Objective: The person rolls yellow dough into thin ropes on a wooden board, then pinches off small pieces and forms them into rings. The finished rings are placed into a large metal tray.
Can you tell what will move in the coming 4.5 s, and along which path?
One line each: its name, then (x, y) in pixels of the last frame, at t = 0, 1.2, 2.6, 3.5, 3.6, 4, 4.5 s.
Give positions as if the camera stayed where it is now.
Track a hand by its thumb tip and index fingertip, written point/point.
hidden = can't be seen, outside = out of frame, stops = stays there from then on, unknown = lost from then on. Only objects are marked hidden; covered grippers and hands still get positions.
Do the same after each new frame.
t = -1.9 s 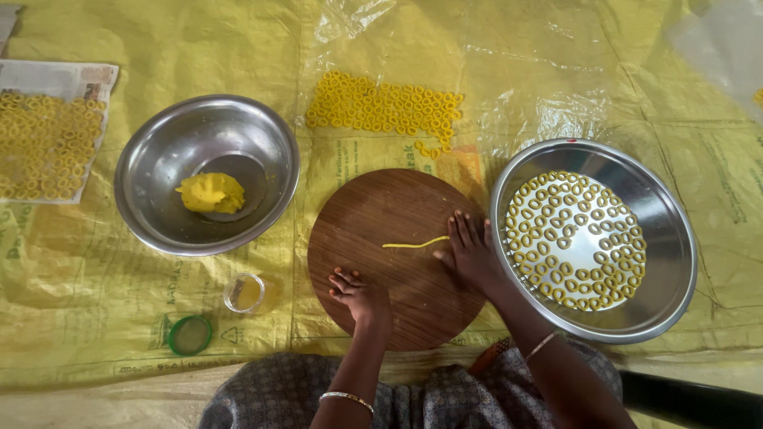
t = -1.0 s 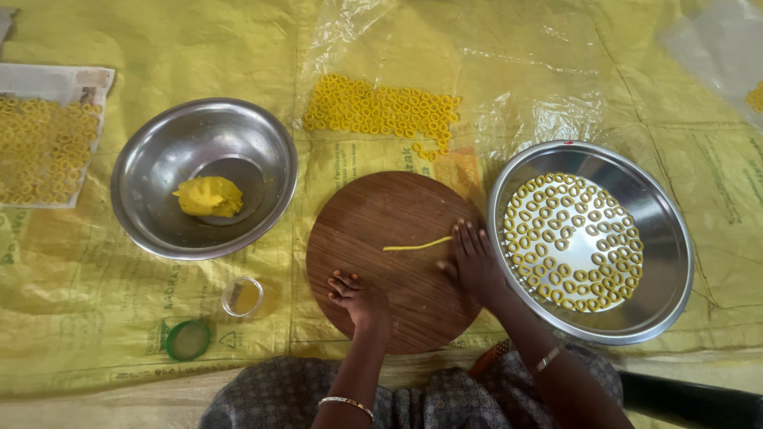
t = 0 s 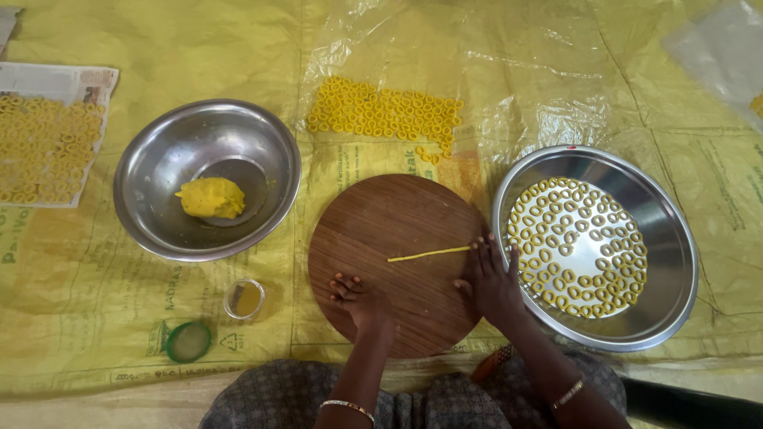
yellow dough rope: (432, 253) (436, 249) (431, 249) (386, 268) (387, 268) (382, 269) (390, 258)
left hand: (387, 329)/(361, 287) (382, 323)/(361, 285) (391, 258)/(385, 248) (341, 278)/(340, 270) (340, 279)/(339, 265) (347, 296)/(319, 268) (372, 319)/(346, 295)
right hand: (456, 281)/(476, 244) (467, 270)/(484, 239) (474, 244)/(474, 236) (429, 265)/(425, 255) (434, 262)/(431, 251) (438, 275)/(432, 251) (387, 281)/(395, 244)

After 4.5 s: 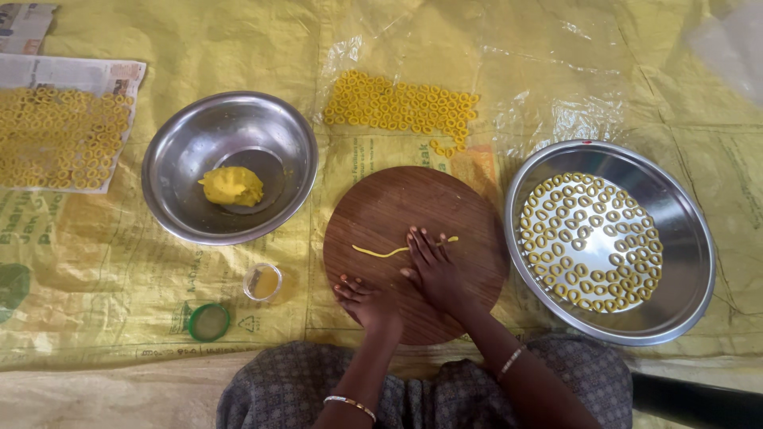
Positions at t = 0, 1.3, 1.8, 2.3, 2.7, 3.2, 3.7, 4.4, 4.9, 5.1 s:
yellow dough rope: (405, 249) (410, 247) (413, 246) (417, 244) (420, 247) (416, 255) (418, 255) (423, 254) stops
right hand: (402, 271)/(411, 235) (413, 266)/(425, 232) (418, 264)/(431, 229) (427, 264)/(439, 231) (433, 262)/(447, 229) (452, 277)/(463, 245) (448, 283)/(460, 248) (459, 287)/(471, 251) (460, 279)/(477, 243) (479, 271)/(490, 242)

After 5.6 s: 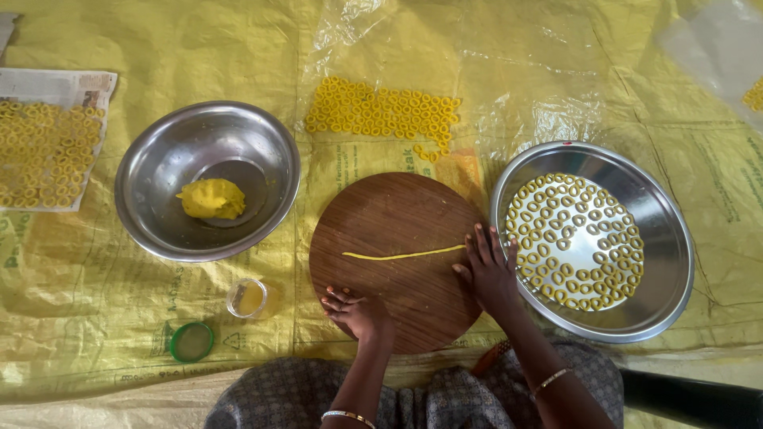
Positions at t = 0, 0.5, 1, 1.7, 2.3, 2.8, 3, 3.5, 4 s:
right hand: (456, 269)/(470, 238) (461, 271)/(475, 239) (478, 268)/(490, 241) (460, 269)/(470, 244) (448, 268)/(456, 240) (448, 266)/(457, 236) (452, 281)/(463, 249) (439, 272)/(448, 240) (433, 274)/(441, 241)

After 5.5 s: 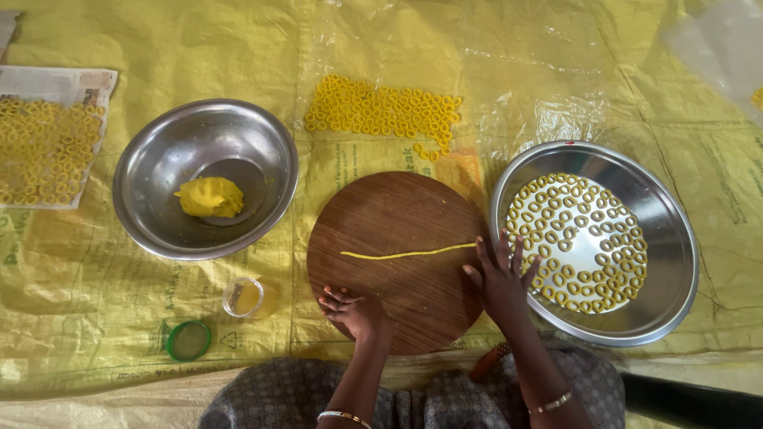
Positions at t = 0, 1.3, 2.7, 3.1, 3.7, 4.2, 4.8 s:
yellow dough rope: (410, 254) (427, 247) (414, 246) (416, 244) (424, 241) stops
left hand: (369, 312)/(338, 281) (356, 256)/(362, 242) (369, 256)/(367, 258) (376, 260)/(373, 256) (383, 265)/(381, 260) (380, 269)/(377, 262) (357, 268)/(358, 258)
right hand: (466, 268)/(480, 240) (419, 269)/(411, 261) (397, 268)/(391, 260) (398, 264)/(394, 258) (398, 271)/(390, 255) (400, 273)/(390, 257) (393, 270)/(390, 261)

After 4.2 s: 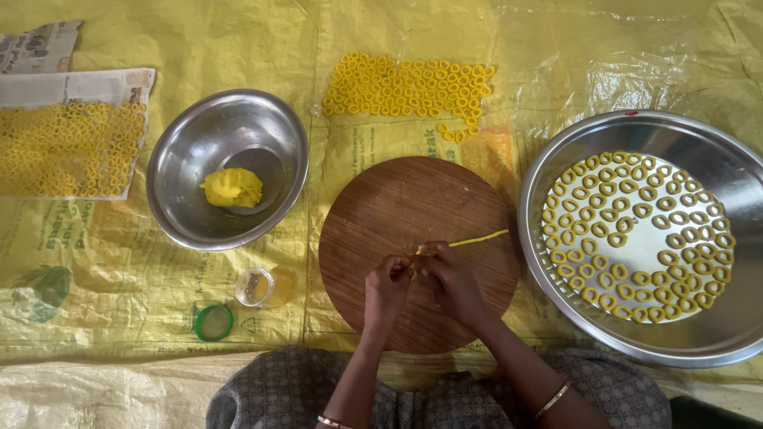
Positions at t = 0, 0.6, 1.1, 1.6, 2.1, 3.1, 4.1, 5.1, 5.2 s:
yellow dough rope: (461, 242) (457, 242) (450, 247) (446, 246) (456, 241) (466, 241) (478, 240) (461, 254) (462, 253)
yellow dough ring: hidden (388, 270) (376, 266) stops
left hand: (409, 270)/(408, 262) (387, 268)/(390, 257) (371, 260)/(372, 253) (397, 276)/(402, 268) (424, 256)/(422, 252) (429, 251)/(430, 246) (432, 260)/(428, 254) (412, 252)/(413, 249) (408, 254)/(412, 244)
right hand: (427, 277)/(414, 261) (416, 275)/(414, 265) (433, 258)/(427, 248) (451, 254)/(444, 246) (437, 266)/(438, 254) (451, 257)/(448, 243) (453, 271)/(439, 251) (464, 247)/(458, 237) (470, 246)/(463, 236)

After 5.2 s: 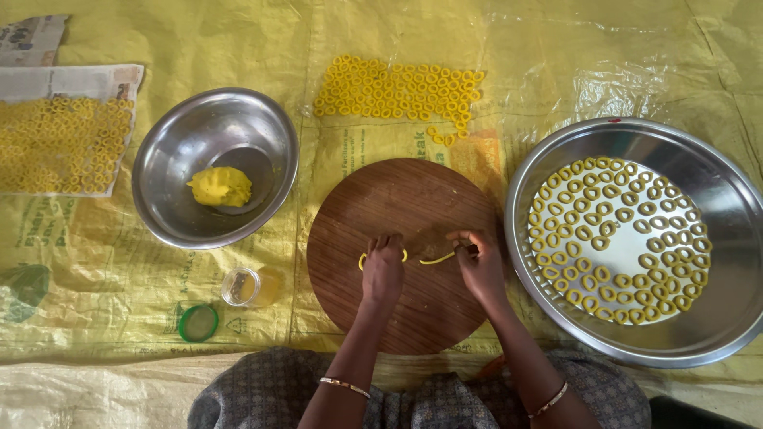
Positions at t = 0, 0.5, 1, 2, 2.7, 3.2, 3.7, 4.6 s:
yellow dough rope: (451, 254) (452, 252) (453, 252) (456, 241) (452, 238) (454, 243) stops
yellow dough ring: (402, 255) (391, 243) stops
left hand: (396, 254)/(401, 244) (382, 243)/(384, 235) (431, 263)/(432, 253) (443, 237)/(440, 245) (440, 239)/(440, 235) (440, 244)/(442, 241) (443, 247)/(444, 243) (442, 252)/(440, 248)
right hand: (458, 247)/(451, 237) (461, 245)/(454, 237) (467, 247)/(459, 237) (456, 263)/(451, 255) (460, 260)/(459, 248) (453, 252)/(452, 250) (452, 251)/(455, 248) (455, 253)/(448, 237)

